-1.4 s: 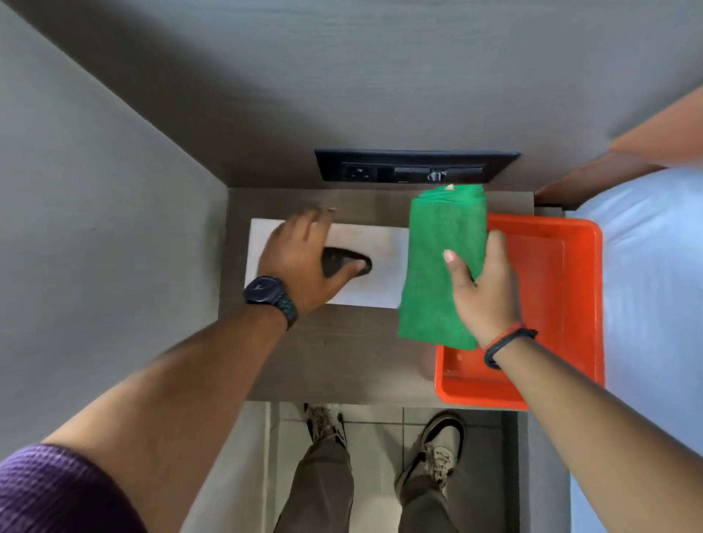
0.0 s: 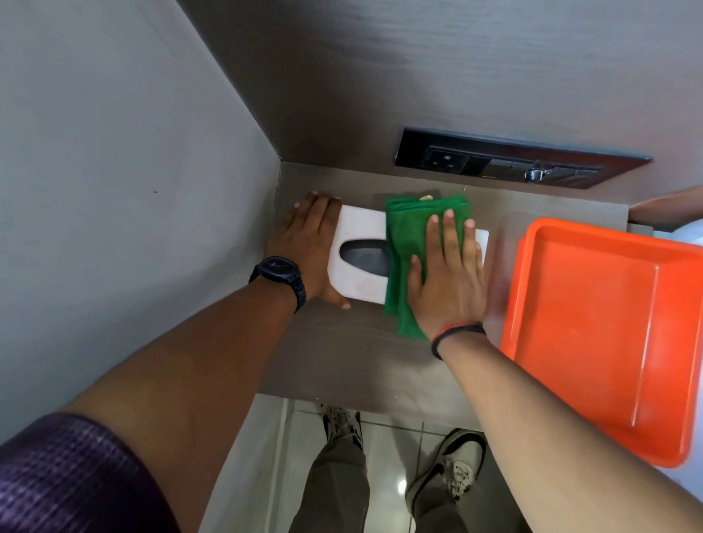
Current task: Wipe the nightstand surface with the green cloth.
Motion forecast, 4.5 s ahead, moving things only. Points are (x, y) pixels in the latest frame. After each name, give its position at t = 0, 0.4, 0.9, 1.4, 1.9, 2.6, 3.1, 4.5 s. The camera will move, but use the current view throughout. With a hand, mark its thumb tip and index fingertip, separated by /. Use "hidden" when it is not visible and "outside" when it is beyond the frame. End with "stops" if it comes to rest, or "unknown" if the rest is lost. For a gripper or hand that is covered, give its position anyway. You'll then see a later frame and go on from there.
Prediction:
green cloth: (426, 262) (432, 259) (394, 257) (397, 255) (382, 255) (339, 246) (355, 251) (327, 258)
left hand: (347, 309)/(332, 201) (350, 308)/(332, 202) (351, 309)/(332, 202) (354, 301)/(334, 205) (392, 264)/(376, 186) (361, 247)/(349, 191) (367, 253)/(363, 199) (347, 219)/(376, 207)
right hand: (420, 258)/(440, 220) (416, 242)/(449, 213) (396, 253)/(405, 219) (379, 236)/(406, 204) (452, 252)/(470, 220) (453, 252)/(469, 220) (453, 253)/(469, 220) (341, 270)/(361, 264)

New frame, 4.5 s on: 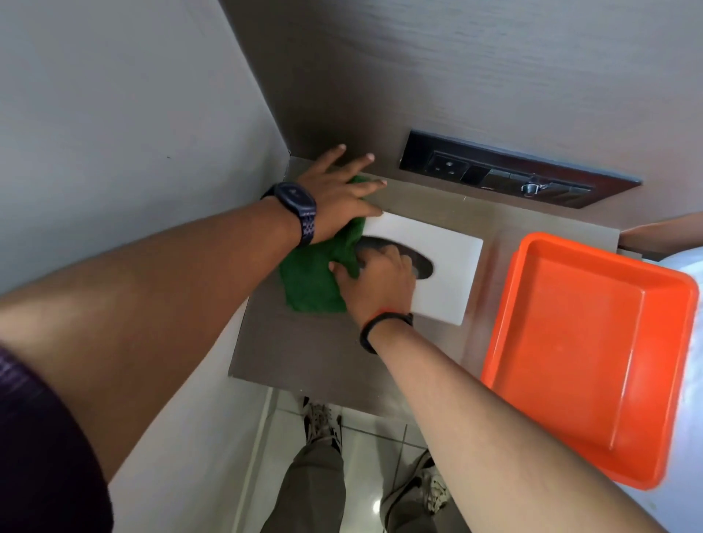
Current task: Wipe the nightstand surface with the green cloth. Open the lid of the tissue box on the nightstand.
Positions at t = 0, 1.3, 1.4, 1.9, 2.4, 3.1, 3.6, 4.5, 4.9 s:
green cloth: (324, 251) (565, 305) (559, 303) (590, 307) stops
white tissue box lid: (392, 258) (392, 258) (392, 258) (392, 258) (386, 257) (398, 247) (398, 241) (364, 328) (357, 324)
left hand: (348, 215)/(377, 206) (570, 279)/(567, 273) (571, 285)/(562, 281) (473, 236)/(467, 217) (356, 242)/(319, 220) (359, 236)/(321, 207) (358, 224)/(316, 198) (340, 309)/(289, 274) (573, 340)/(522, 296)
right hand: (337, 262)/(357, 260) (619, 299)/(632, 284) (594, 311)/(607, 284) (553, 275)/(565, 267) (428, 263)/(458, 268) (441, 252)/(468, 246) (450, 252)/(486, 248) (419, 327)/(463, 316) (687, 354)/outside

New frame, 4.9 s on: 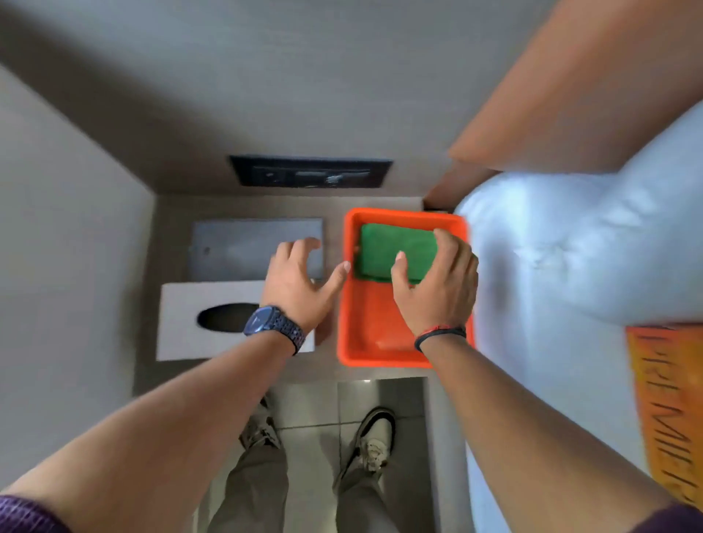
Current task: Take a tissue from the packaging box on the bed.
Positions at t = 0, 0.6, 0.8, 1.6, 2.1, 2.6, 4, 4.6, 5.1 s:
orange tissue packaging box: (670, 407) outside outside hidden hidden hidden hidden hidden hidden
left hand: (345, 266)/(318, 250) outside/(629, 351) outside/(643, 347) unknown
right hand: (405, 255)/(437, 235) outside outside unknown

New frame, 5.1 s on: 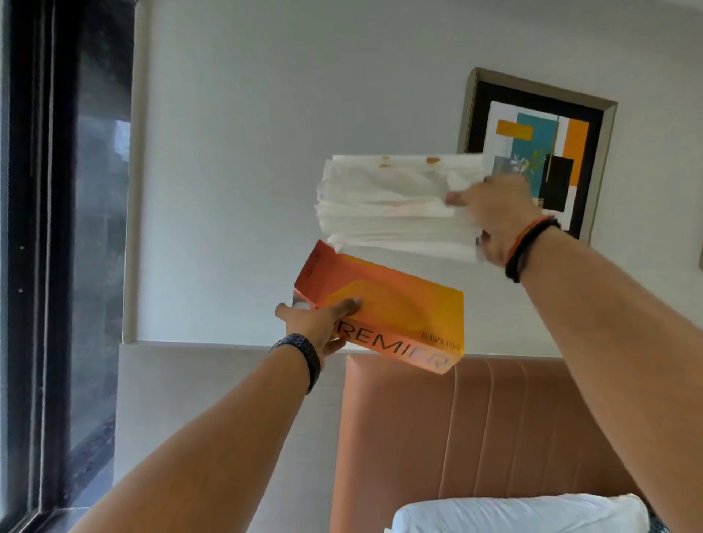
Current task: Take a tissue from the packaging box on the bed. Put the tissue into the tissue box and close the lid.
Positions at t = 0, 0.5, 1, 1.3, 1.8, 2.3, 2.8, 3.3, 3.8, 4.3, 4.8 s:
orange tissue packaging box: (382, 308) (380, 383) outside outside outside outside hidden hidden hidden hidden hidden
stack of white tissues: (401, 207) (416, 360) outside outside outside outside outside outside outside outside outside
left hand: (359, 299)/(302, 300) (380, 374)/(339, 376) outside outside outside outside outside outside outside outside outside
right hand: (441, 208)/(449, 195) (448, 362)/(449, 355) outside outside outside outside outside outside outside outside outside

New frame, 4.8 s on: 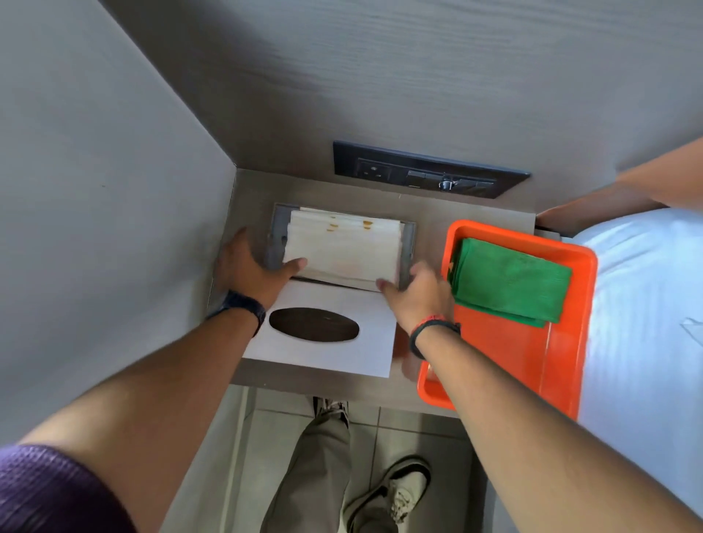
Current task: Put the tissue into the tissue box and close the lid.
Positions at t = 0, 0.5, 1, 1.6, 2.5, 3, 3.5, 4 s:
white tissue box lid: (314, 325) (314, 325) (340, 265) (342, 244) (343, 233) stops
left hand: (304, 267)/(249, 241) (277, 310)/(250, 298) (304, 252)/(273, 232) (304, 231)/(274, 215) (307, 219)/(275, 203) (309, 220)/(282, 208) (335, 267)/(316, 191) (334, 266)/(317, 191)
right hand: (376, 285)/(402, 282) (355, 331)/(391, 324) (383, 269)/(414, 271) (381, 244)/(410, 249) (381, 227)/(405, 240) (375, 224)/(395, 239) (354, 233)/(360, 223) (344, 237)/(345, 237)

